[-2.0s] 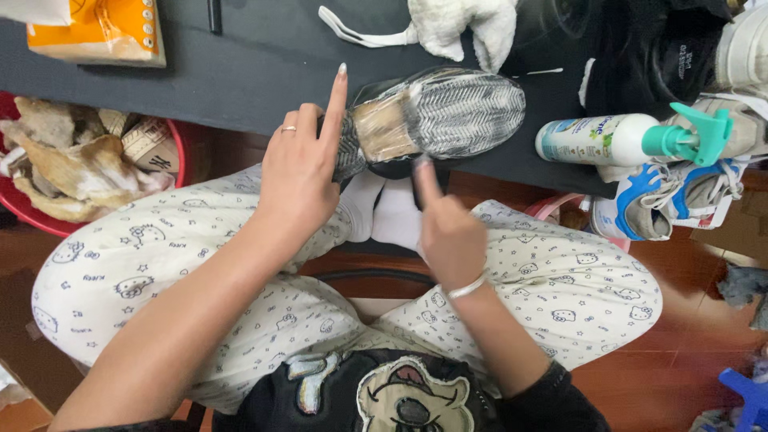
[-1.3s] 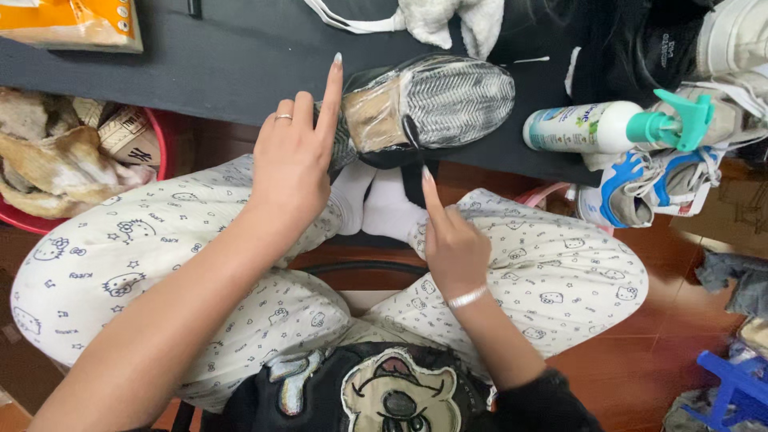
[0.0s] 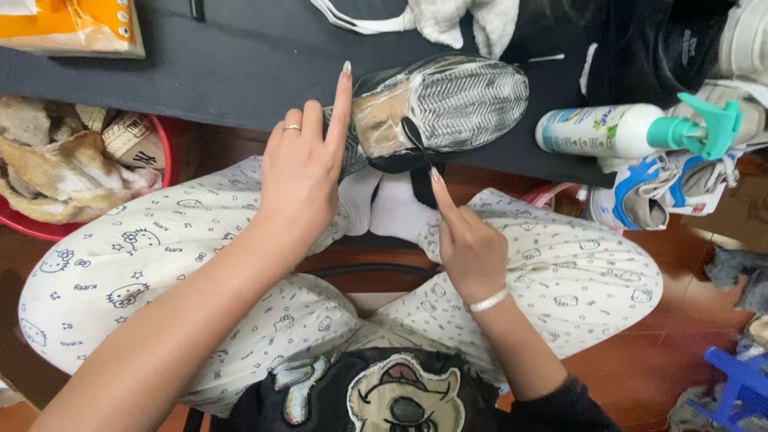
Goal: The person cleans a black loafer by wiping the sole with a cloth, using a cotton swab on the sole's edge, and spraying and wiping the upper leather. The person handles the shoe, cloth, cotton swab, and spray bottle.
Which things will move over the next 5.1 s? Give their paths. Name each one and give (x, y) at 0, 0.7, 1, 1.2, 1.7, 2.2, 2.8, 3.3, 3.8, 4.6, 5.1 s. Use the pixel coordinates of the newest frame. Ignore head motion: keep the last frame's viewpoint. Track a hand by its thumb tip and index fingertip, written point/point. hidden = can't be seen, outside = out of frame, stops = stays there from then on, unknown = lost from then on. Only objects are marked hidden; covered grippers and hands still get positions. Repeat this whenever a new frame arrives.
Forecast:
black loafer with treaded sole: (418, 113) (417, 106) (420, 105) (427, 106) (440, 108) (424, 106) (422, 107) (424, 111) (437, 110) stops
purple toothbrush: (431, 166) (385, 182) (383, 171) (395, 148) (438, 164) (393, 170) (473, 125) (498, 140) (554, 156) (542, 130) hidden
white cloth with loop: (458, 19) (458, 19) (458, 19) (458, 19) (458, 19) (458, 19) (458, 19) (458, 19) (458, 19) outside (608, 35)
left hand: (312, 167)/(340, 65) (328, 184)/(340, 72) (325, 177)/(336, 69) (329, 186)/(337, 73) (335, 183)/(334, 68) (321, 174)/(343, 66) (313, 164)/(338, 67) (309, 178)/(321, 70) (358, 176)/(342, 44) outside outside
right hand: (441, 205)/(430, 160) (402, 223)/(393, 188) (406, 210)/(398, 172) (407, 203)/(398, 162) (437, 217)/(435, 181) (414, 215)/(401, 179) (472, 166)/(475, 115) (480, 181)/(483, 141) (543, 181)/(554, 141) (514, 164)/(562, 116) (511, 172)/(575, 104)

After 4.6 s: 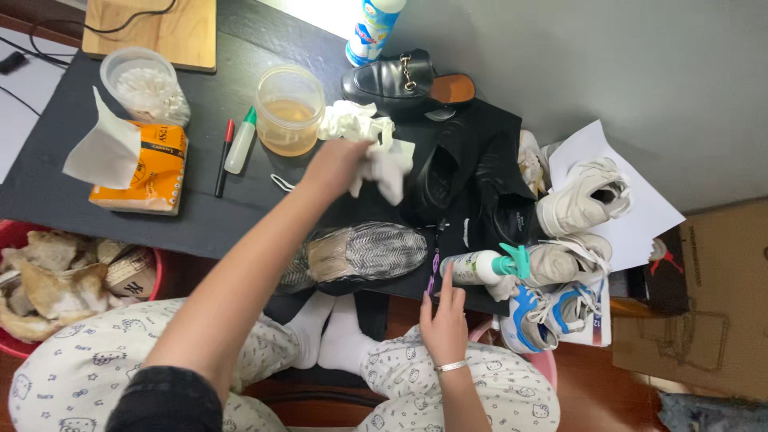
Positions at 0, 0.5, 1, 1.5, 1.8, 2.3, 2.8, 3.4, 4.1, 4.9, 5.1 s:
black loafer with treaded sole: (348, 254) (348, 254) (348, 254) (339, 254) (340, 258) (348, 254) (347, 256) (336, 257) (330, 254) stops
white cloth with loop: (382, 168) (399, 228) (428, 280) (404, 234) (399, 243) (397, 245) (351, 277) (445, 286) (406, 257) (343, 264) (337, 268)
left hand: (362, 159)/(371, 144) (396, 166)/(379, 142) (329, 280)/(298, 227) (307, 298)/(236, 242) (305, 289)/(246, 241) (306, 289)/(250, 241) (310, 288)/(249, 241) (307, 291)/(229, 251) (307, 290)/(225, 252) (311, 288)/(237, 250) (316, 298)/(229, 252)
right hand: (426, 297)/(452, 263) (403, 297)/(441, 255) (433, 276)/(448, 254) (407, 252)/(416, 227) (404, 263)/(407, 238) (392, 273)/(389, 251) (342, 305)/(331, 280) (465, 298)/(476, 276) (406, 277)/(405, 259) (349, 291)/(340, 271) (345, 292)/(339, 276)

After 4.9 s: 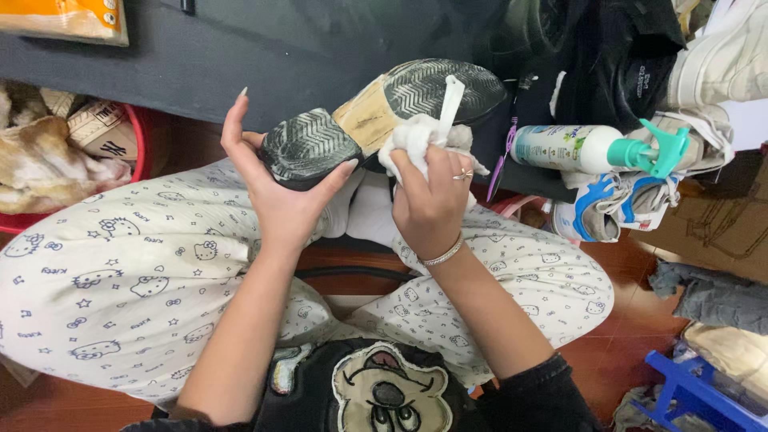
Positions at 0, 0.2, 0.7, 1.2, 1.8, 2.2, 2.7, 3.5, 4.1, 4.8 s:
black loafer with treaded sole: (382, 122) (379, 122) (384, 119) (381, 105) (393, 124) (396, 138) (424, 179) (377, 220) (422, 173) (446, 157)
white cloth with loop: (422, 146) (413, 151) (514, 110) (398, 129) (494, 85) (447, 85) (535, 142) (410, 187) (550, 171) (397, 220)
left hand: (353, 169)/(247, 108) (362, 183)/(236, 111) (360, 186)/(226, 114) (325, 176)/(231, 116) (369, 198)/(257, 105) (362, 195)/(292, 112) (374, 233)/(393, 234) (386, 294)/(340, 231) (373, 288)/(340, 228) (372, 283)/(343, 178)
right hand: (404, 176)/(397, 149) (399, 177)/(395, 156) (507, 114)/(520, 105) (375, 166)/(383, 147) (486, 90)/(510, 67) (438, 130)/(430, 90) (533, 157)/(542, 129) (422, 220)/(403, 202) (585, 186)/(586, 165) (423, 255)/(420, 246)

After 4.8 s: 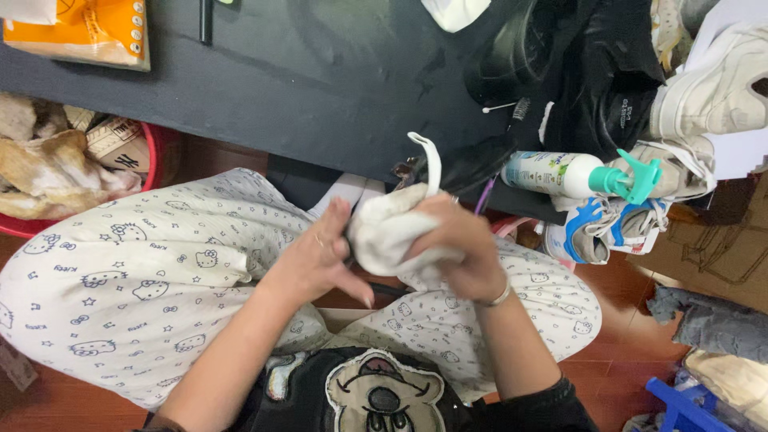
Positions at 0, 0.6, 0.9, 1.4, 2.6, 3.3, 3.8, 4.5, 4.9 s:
black loafer with treaded sole: (444, 174) (419, 133) (413, 137) (413, 137) (413, 137) (413, 137) (398, 136) stops
white cloth with loop: (396, 232) (460, 206) (457, 200) (441, 222) (484, 1) stops
white paper tissue: hidden outside outside outside outside (456, 207) (428, 121) (435, 163) (458, 115)
orange tissue pack: (79, 31) (79, 31) (79, 31) (79, 31) outside (29, 28) stops
left hand: (370, 293)/(346, 191) (379, 222)/(319, 124) (412, 257)/(404, 189) (414, 189)/(404, 201) outside (380, 240)/(340, 184) (364, 179)/(275, 109) (360, 169)/(271, 108) (362, 172)/(273, 111)
right hand: (420, 267)/(417, 257) (497, 198)/(475, 173) (479, 214)/(473, 181) (425, 259)/(459, 224) (479, 156)/(504, 108) (474, 210)/(474, 191) (411, 123)/(414, 66) (415, 185)/(386, 150) (419, 121)/(400, 73)

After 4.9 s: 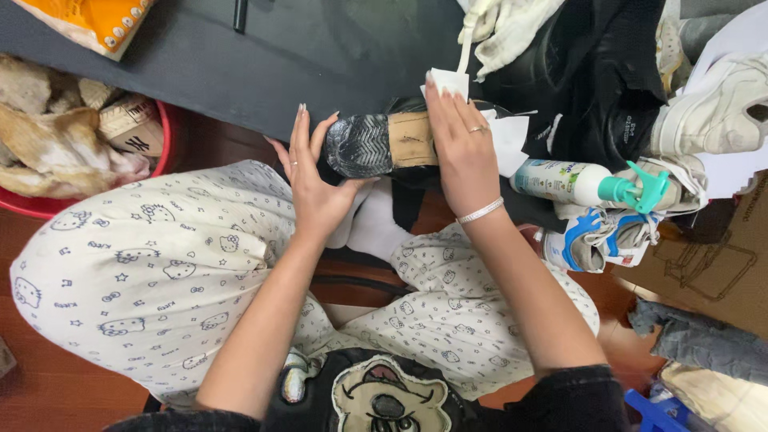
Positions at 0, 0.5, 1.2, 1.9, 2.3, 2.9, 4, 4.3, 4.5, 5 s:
black loafer with treaded sole: (422, 140) (431, 144) (432, 135) (412, 137) (440, 137) (436, 137) (434, 138) (450, 138) (441, 139) (442, 140)
white paper tissue: (480, 126) (468, 165) (394, 130) (438, 132) (393, 134) (365, 94) (358, 179) (387, 93) (384, 122) (427, 174)
left hand: (380, 176)/(301, 111) (379, 175)/(309, 113) (359, 170)/(317, 114) (374, 173)/(315, 112) (363, 175)/(328, 116) (369, 173)/(327, 118) (368, 163)/(307, 105) (388, 172)/(315, 111) (374, 174)/(318, 113) (391, 180)/(315, 108)
right hand: (441, 129)/(428, 83) (435, 197)/(408, 174) (370, 163)/(356, 129) (454, 140)/(486, 94) (423, 142)/(434, 108) (390, 142)/(372, 109) (381, 203)/(360, 192) (410, 130)/(391, 95) (391, 161)/(379, 134) (442, 188)/(436, 164)

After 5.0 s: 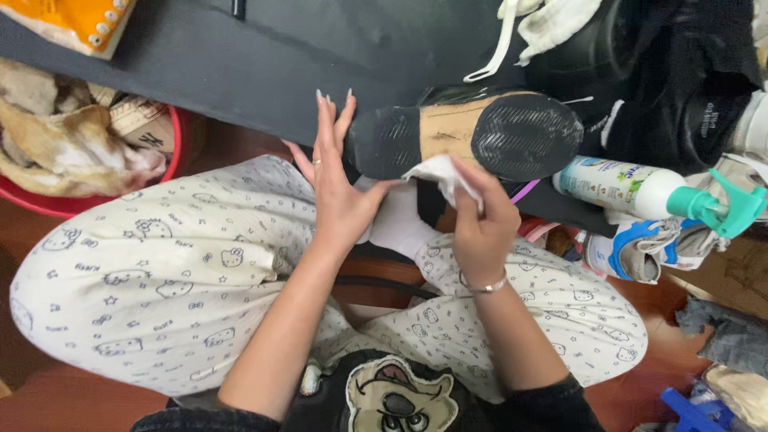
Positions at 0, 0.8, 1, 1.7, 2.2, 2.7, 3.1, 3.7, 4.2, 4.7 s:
white paper tissue: (444, 178) (477, 107) (435, 107) (525, 48) (419, 36) stops
clear tub of cotton swabs: hidden hidden hidden hidden hidden hidden outside (406, 92) (411, 123) (303, 4)
cotton swab: hidden hidden hidden hidden hidden hidden hidden hidden (441, 160) (514, 164)
left hand: (405, 179)/(318, 103) (403, 172)/(315, 102) (403, 174)/(317, 101) (397, 174)/(311, 107) (253, 72)/outside unknown
right hand: (462, 190)/(455, 163) (485, 148)/(475, 110) (439, 158)/(425, 117) (536, 66)/outside (522, 161)/(517, 126) (547, 176)/(539, 149) (527, 183)/(533, 146) (450, 154)/(458, 131) (462, 152)/(477, 142) (571, 152)/(553, 148)

